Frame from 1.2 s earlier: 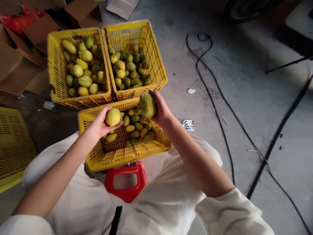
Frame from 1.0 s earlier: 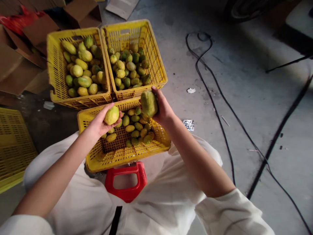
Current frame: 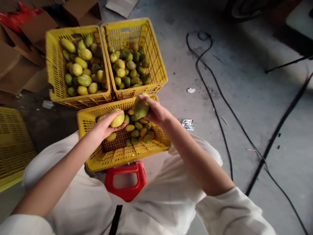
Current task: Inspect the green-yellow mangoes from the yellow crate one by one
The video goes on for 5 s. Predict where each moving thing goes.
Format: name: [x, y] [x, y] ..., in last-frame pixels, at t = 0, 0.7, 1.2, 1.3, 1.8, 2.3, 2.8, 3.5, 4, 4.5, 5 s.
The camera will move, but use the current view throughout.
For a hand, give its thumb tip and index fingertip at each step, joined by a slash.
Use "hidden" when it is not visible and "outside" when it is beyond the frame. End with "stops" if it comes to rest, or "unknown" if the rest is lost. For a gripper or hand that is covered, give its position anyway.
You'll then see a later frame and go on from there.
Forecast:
small yellow mango: [117, 119] [117, 118] [117, 116] [116, 116] [110, 110] [117, 116] [119, 116] [112, 110] stops
large green mango: [141, 106] [143, 106] [143, 108] [141, 108] [145, 103] [138, 110] [136, 111] [141, 106] [140, 106] [139, 109] [141, 108]
left hand: [124, 111]/[121, 110] [116, 107]/[122, 111] [122, 107]/[119, 107] [121, 107]/[117, 106] [109, 98]/[109, 97] [124, 108]/[118, 107] [121, 106]/[117, 106] [114, 101]/[111, 100] [115, 101]/[111, 100] [116, 103]/[115, 103] [111, 100]/[112, 102]
right hand: [135, 92]/[135, 96] [140, 90]/[139, 93] [135, 94]/[135, 98] [135, 95]/[136, 99] [142, 88]/[137, 97] [131, 97]/[129, 101] [130, 101]/[130, 102] [138, 92]/[134, 99] [139, 91]/[134, 98] [133, 93]/[131, 99] [140, 89]/[133, 95]

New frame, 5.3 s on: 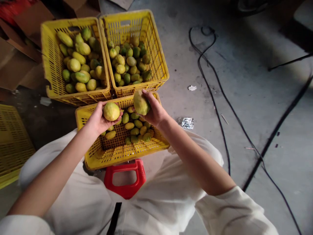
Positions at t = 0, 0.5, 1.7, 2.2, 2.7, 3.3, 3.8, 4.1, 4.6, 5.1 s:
large green mango: [141, 102] hidden [148, 102] [148, 101] [145, 101] [146, 101] [142, 105] [142, 107] [142, 108] [141, 109]
left hand: [110, 101]/[115, 101] [112, 101]/[109, 103] [113, 101]/[114, 100] [108, 105]/[117, 103] [111, 102]/[116, 104] [119, 107]/[116, 106] [113, 102]/[110, 104] [112, 102]/[112, 103] [118, 102]/[115, 103] [112, 101]/[113, 104]

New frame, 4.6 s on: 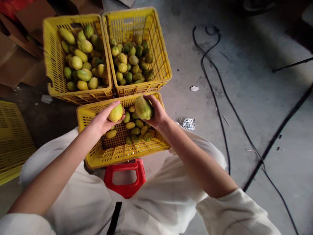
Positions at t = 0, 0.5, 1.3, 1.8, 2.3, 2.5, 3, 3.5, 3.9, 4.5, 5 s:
small yellow mango: [115, 112] [115, 113] [113, 113] [113, 113] [113, 113] [112, 111] [111, 110] [109, 108] [108, 109] [109, 108] [112, 110]
large green mango: [144, 108] [143, 109] [142, 110] [141, 111] [143, 109] [144, 106] [147, 102] [146, 100] [146, 101] [145, 104] [144, 106]
left hand: [120, 102]/[117, 102] [114, 100]/[114, 103] [112, 100]/[115, 101] [117, 100]/[116, 101] [115, 101]/[116, 101] [113, 99]/[110, 97] [110, 97]/[112, 100] [107, 96]/[108, 98] [105, 102]/[112, 97] [109, 91]/[111, 97] [112, 95]/[113, 99]

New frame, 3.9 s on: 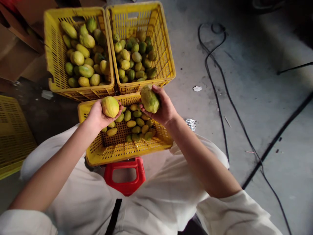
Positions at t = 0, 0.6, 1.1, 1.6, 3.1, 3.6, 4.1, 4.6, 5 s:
small yellow mango: [111, 106] [112, 105] [114, 107] [113, 105] [114, 108] [116, 108] [116, 109] [115, 108] [113, 108]
large green mango: [150, 99] [149, 102] [148, 104] [149, 103] [147, 104] [147, 105] [148, 105] [153, 103] [153, 99]
left hand: [107, 99]/[115, 94] [112, 88]/[114, 94] [115, 92]/[115, 96] [112, 94]/[116, 97] [117, 96]/[114, 97] [117, 95]/[114, 95] [115, 98]/[114, 97] [119, 95]/[118, 97] [115, 96]/[111, 97]
right hand: [150, 82]/[144, 91] [151, 87]/[146, 90] [146, 85]/[140, 93] [147, 86]/[146, 94] [146, 84]/[143, 94] [141, 89]/[139, 95] [143, 86]/[139, 93] [155, 79]/[147, 90] [154, 79]/[150, 86]

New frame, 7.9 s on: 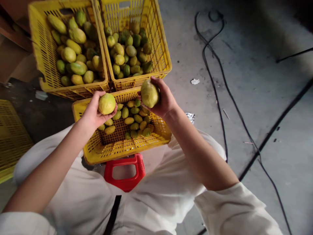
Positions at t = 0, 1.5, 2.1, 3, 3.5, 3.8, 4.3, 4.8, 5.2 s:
large green mango: [150, 93] [146, 95] [147, 95] [146, 94] [143, 95] [144, 95] [146, 95] [145, 97] [144, 97]
left hand: [107, 90]/[106, 92] [104, 93]/[110, 93] [107, 91]/[107, 94] [113, 91]/[111, 92] [109, 90]/[108, 92] [110, 90]/[111, 93] [116, 95]/[111, 94] [106, 86]/[108, 90] [109, 87]/[107, 89]
right hand: [152, 68]/[144, 84] [145, 70]/[139, 81] [145, 69]/[138, 84] [141, 76]/[142, 83] [141, 73]/[136, 82] [140, 76]/[138, 86] [144, 70]/[139, 83] [143, 75]/[140, 86] [144, 74]/[139, 85]

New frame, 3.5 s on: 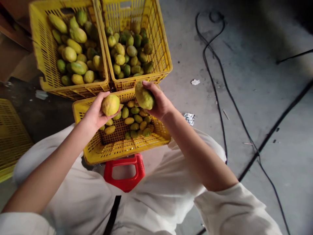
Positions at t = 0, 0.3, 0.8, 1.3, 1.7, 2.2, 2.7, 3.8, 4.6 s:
large green mango: [144, 95] [145, 96] [147, 95] [145, 97] [145, 97] [144, 98] [144, 99] [145, 96] [150, 91]
left hand: [110, 90]/[108, 92] [110, 90]/[112, 93] [117, 95]/[112, 94] [107, 86]/[108, 90] [110, 87]/[108, 89] [107, 91]/[103, 92] [107, 94]/[104, 95] [112, 94]/[109, 97] [107, 94]/[108, 94]
right hand: [142, 74]/[137, 82] [141, 76]/[139, 86] [145, 70]/[139, 83] [144, 75]/[141, 86] [145, 74]/[140, 85] [137, 76]/[138, 87] [142, 73]/[136, 83] [143, 77]/[141, 83] [150, 75]/[148, 80]

